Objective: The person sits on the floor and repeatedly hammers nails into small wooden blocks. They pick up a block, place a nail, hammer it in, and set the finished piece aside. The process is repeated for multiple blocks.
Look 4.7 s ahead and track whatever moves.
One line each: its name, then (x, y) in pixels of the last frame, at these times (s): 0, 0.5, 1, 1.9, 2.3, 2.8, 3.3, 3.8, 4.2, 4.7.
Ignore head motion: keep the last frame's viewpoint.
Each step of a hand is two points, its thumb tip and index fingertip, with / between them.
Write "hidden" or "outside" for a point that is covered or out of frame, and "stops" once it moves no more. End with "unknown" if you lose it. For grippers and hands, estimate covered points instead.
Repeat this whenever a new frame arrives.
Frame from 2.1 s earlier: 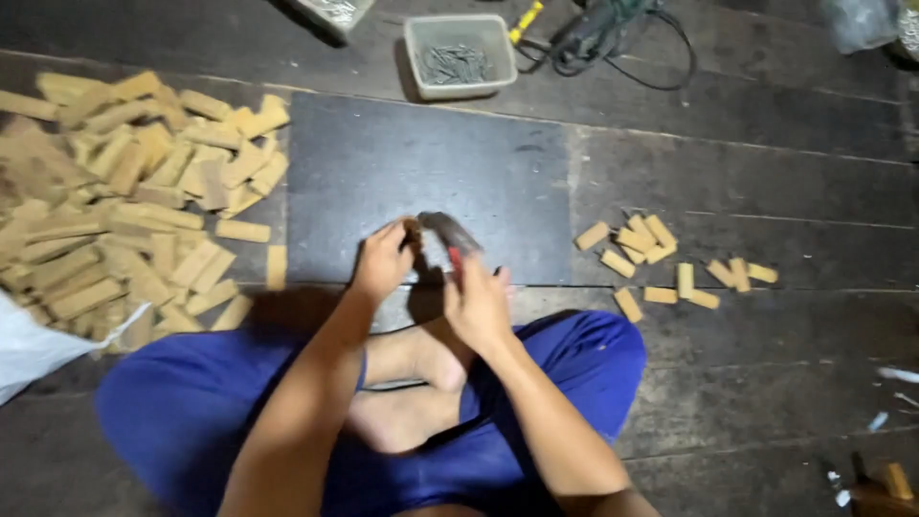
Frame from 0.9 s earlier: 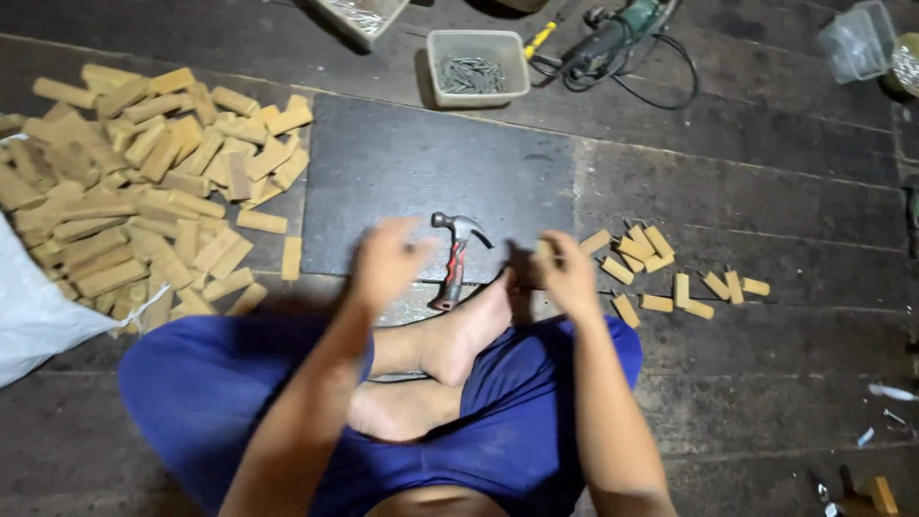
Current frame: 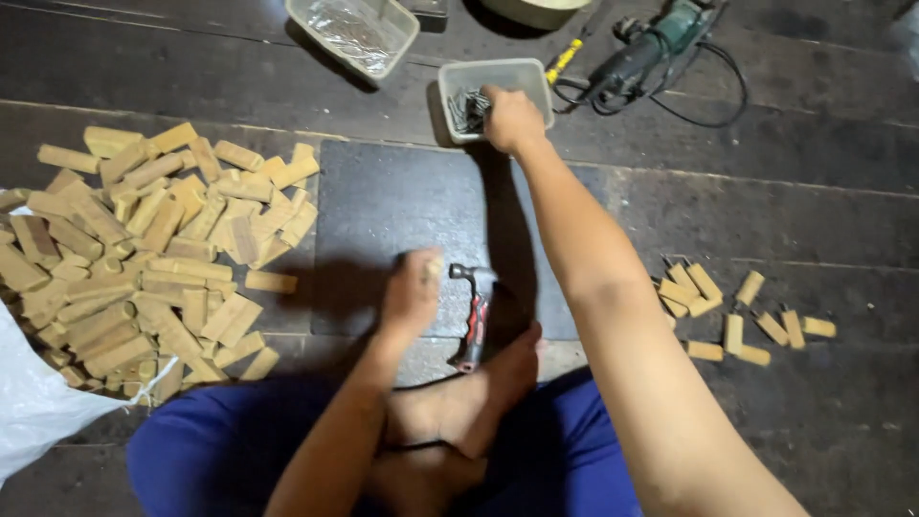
claw hammer with red and black handle: (475, 312) (475, 312) (475, 312) (475, 312) (475, 312) (475, 312) (480, 305) (524, 293) (502, 299) (496, 296)
small wooden block: (431, 269) (446, 267) (447, 282) (452, 309) (446, 306) (444, 326) (440, 330) (446, 328) stops
short steel nail: hidden hidden (480, 123) (459, 282) (458, 285) (457, 290) (456, 290) (455, 291) hidden hidden
left hand: (433, 269)/(436, 253) (459, 281)/(453, 263) (461, 295)/(454, 273) (457, 298)/(457, 276) (449, 295)/(459, 273) (453, 305)/(457, 281) (461, 294)/(457, 292) (464, 291)/(462, 290) (459, 296)/(461, 293) (460, 298)/(458, 291)
right hand: (495, 121)/(483, 95) (473, 130)/(478, 114) (478, 123)/(483, 124) (460, 281)/(473, 282) (456, 288)/(462, 300) (454, 300)/(462, 293) (471, 325)/(490, 316) (505, 337)/(511, 313) (497, 345)/(500, 302) (494, 350)/(492, 306)

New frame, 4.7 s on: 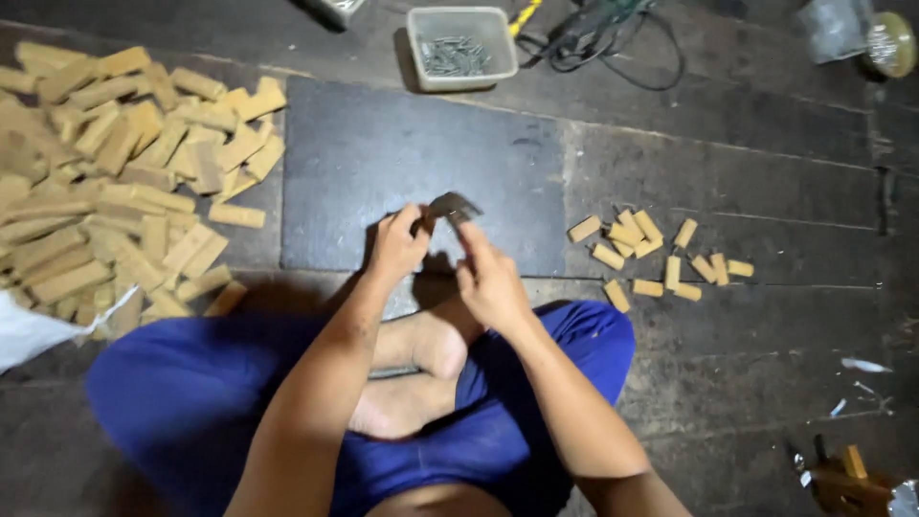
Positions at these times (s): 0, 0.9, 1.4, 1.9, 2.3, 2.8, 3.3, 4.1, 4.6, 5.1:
claw hammer with red and black handle: (461, 223) (467, 210) (466, 215) (451, 226) (454, 225) (475, 228) (465, 265) stops
small wooden block: (425, 221) (419, 226) (421, 222) (418, 225) (421, 222) (415, 222) (477, 225) (678, 220) stops
small wooden block: (237, 215) (237, 215) (237, 215) (237, 215) (237, 215) (237, 215) (237, 215) (406, 191) (419, 202) (406, 204)
left hand: (427, 227)/(425, 219) (432, 228)/(428, 209) (425, 231)/(425, 215) (424, 229)/(424, 215) (425, 229)/(424, 218) (428, 228)/(420, 206) (455, 225)/(445, 198) (416, 207)/(411, 192) (423, 216)/(420, 191) (394, 222)/(407, 177)
right hand: (461, 265)/(460, 223) (466, 252)/(467, 211) (469, 260)/(469, 213) (460, 264)/(454, 223) (458, 263)/(455, 235) (460, 254)/(481, 205) (468, 235)/(470, 200) (459, 53)/(457, 32) (455, 50)/(452, 45) (451, 49)/(435, 41)

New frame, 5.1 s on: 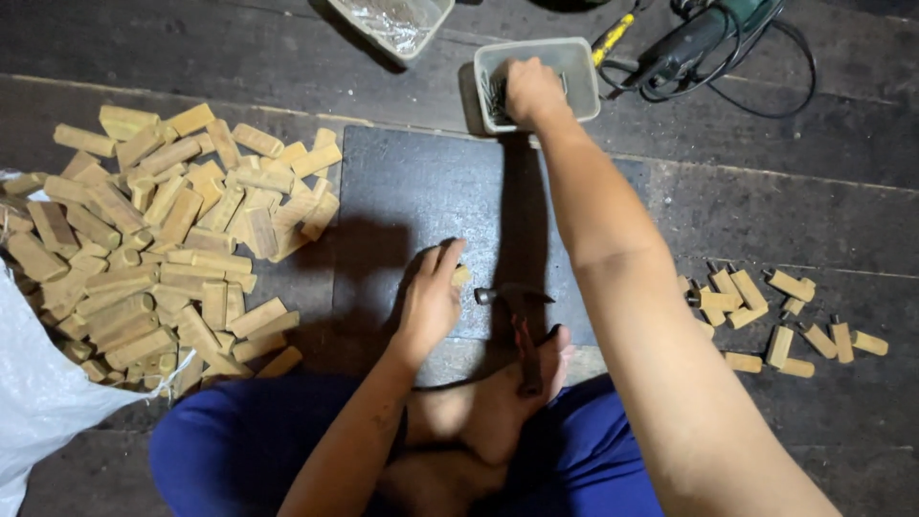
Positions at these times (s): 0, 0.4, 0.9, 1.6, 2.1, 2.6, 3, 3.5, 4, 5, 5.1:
claw hammer with red and black handle: (523, 330) (523, 330) (523, 330) (523, 330) (523, 330) (523, 330) (523, 330) (554, 303) (514, 311) (516, 291) (523, 290)
small wooden block: (459, 277) (458, 300) (471, 295) (473, 277) (480, 279) (476, 278) (482, 285) (480, 290) (472, 276) stops
left hand: (446, 288)/(463, 242) (472, 292)/(475, 274) (478, 299)/(482, 262) (480, 283)/(479, 269) (482, 285)/(482, 260) (474, 285)/(484, 259) (482, 287)/(483, 265) (482, 293)/(487, 256) (468, 285)/(478, 261) (477, 282)/(488, 258) (467, 283)/(479, 264)
right hand: (521, 89)/(504, 77) (507, 96)/(507, 88) (539, 88)/(538, 79) (488, 267)/(495, 257) (490, 270)/(494, 261) (492, 282)/(494, 288) (497, 322)/(525, 281) (536, 339)/(548, 313) (509, 357)/(507, 300) (509, 345)/(507, 280) (516, 343)/(524, 280)

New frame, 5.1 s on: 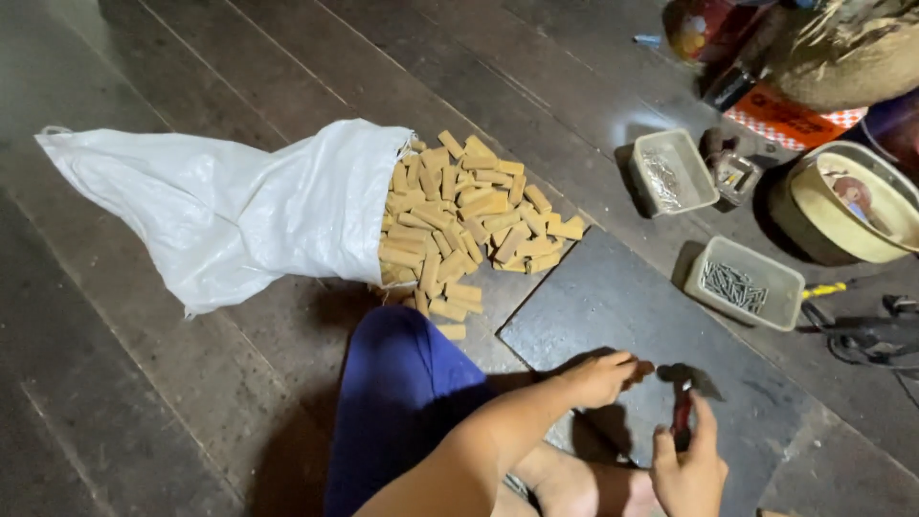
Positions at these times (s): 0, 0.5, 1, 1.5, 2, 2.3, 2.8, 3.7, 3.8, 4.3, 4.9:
claw hammer with red and black handle: (684, 405) (712, 420) (713, 413) (701, 406) (668, 403) (674, 402) (699, 396) (705, 414) (669, 405) (698, 412) (703, 407)
left hand: (619, 380)/(636, 373) (622, 392)/(646, 376) (622, 396)/(649, 376) (609, 404)/(622, 396) (612, 385)/(634, 372) (617, 381)/(631, 373) (623, 387)/(618, 385) (614, 388)/(635, 369) (612, 387)/(632, 371) (628, 383)/(642, 371) (615, 395)/(630, 387)
right hand: (665, 433)/(696, 394) (684, 441)/(724, 410) (683, 431)/(724, 407) (677, 429)/(717, 401) (644, 426)/(675, 389) (649, 420)/(684, 387) (672, 421)/(717, 400) (673, 438)/(713, 413) (648, 427)/(671, 395) (667, 433)/(713, 409) (676, 434)/(707, 414)

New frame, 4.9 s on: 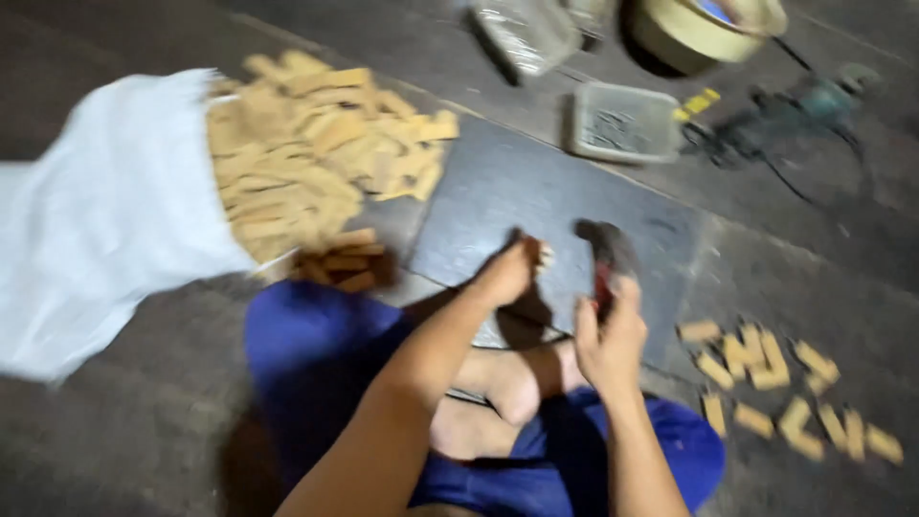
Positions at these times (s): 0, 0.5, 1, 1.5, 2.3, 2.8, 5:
claw hammer with red and black handle: (605, 270) (588, 268) (608, 259) (598, 304) (570, 270) (567, 270) (584, 278)
small wooden block: (540, 256) (543, 255) (540, 254) (546, 283) (538, 250) (537, 252) (786, 411)
left hand: (539, 276)/(551, 264) (540, 274)/(538, 273) (528, 276)/(525, 274) (541, 299)/(550, 289) (527, 271)/(534, 245) (524, 266)/(532, 238) (374, 333)/(374, 314)
right hand: (588, 303)/(611, 274) (574, 296)/(601, 260) (584, 288)/(614, 258) (577, 331)/(610, 298) (561, 305)/(582, 268) (567, 297)/(582, 267) (776, 397)/(843, 397)

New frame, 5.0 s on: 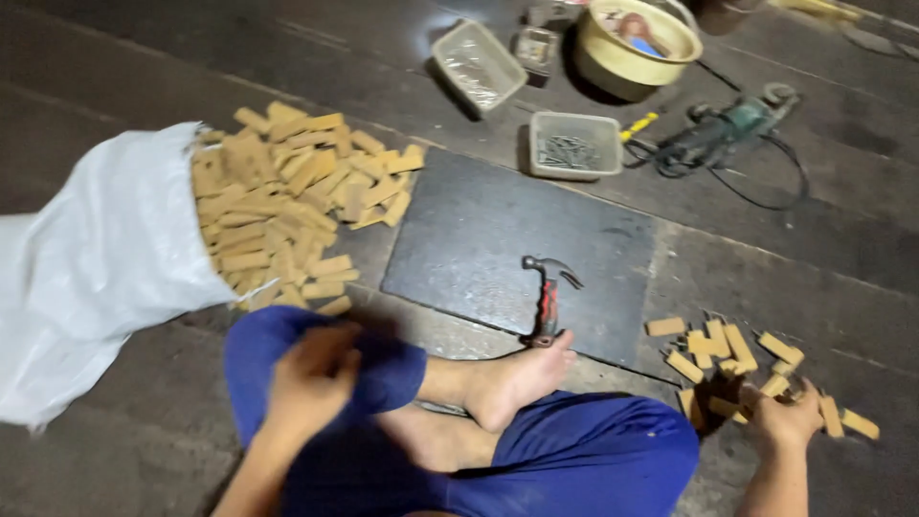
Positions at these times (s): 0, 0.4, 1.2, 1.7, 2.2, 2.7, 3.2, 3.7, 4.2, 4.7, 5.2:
small brownish wooden block: (352, 203) (357, 204) (456, 267) (470, 301) (475, 274) (506, 266) (505, 269) (505, 266) (503, 269) stops
short steel nail: hidden hidden hidden hidden (595, 173) (521, 260) (510, 260) (512, 258) (510, 259) (507, 260) (505, 265)
left hand: (346, 350)/(345, 333) (385, 257)/(386, 226) (463, 278)/(470, 253) (474, 308)/(478, 296) (479, 283)/(470, 252) (505, 277)/(509, 256) (505, 282)/(504, 259) (504, 283)/(505, 261) (497, 282)/(502, 264) (503, 270)/(506, 262) (509, 269)/(507, 265)
right hand: (744, 386)/(805, 380) (741, 394)/(783, 397) (564, 164)/(573, 150) (580, 163)/(576, 161) (601, 163)/(611, 154) (522, 266)/(528, 254) (513, 263)/(518, 257) (515, 264)/(521, 262) (513, 271)/(513, 273) (504, 267)/(513, 270) (535, 314)/(549, 304)

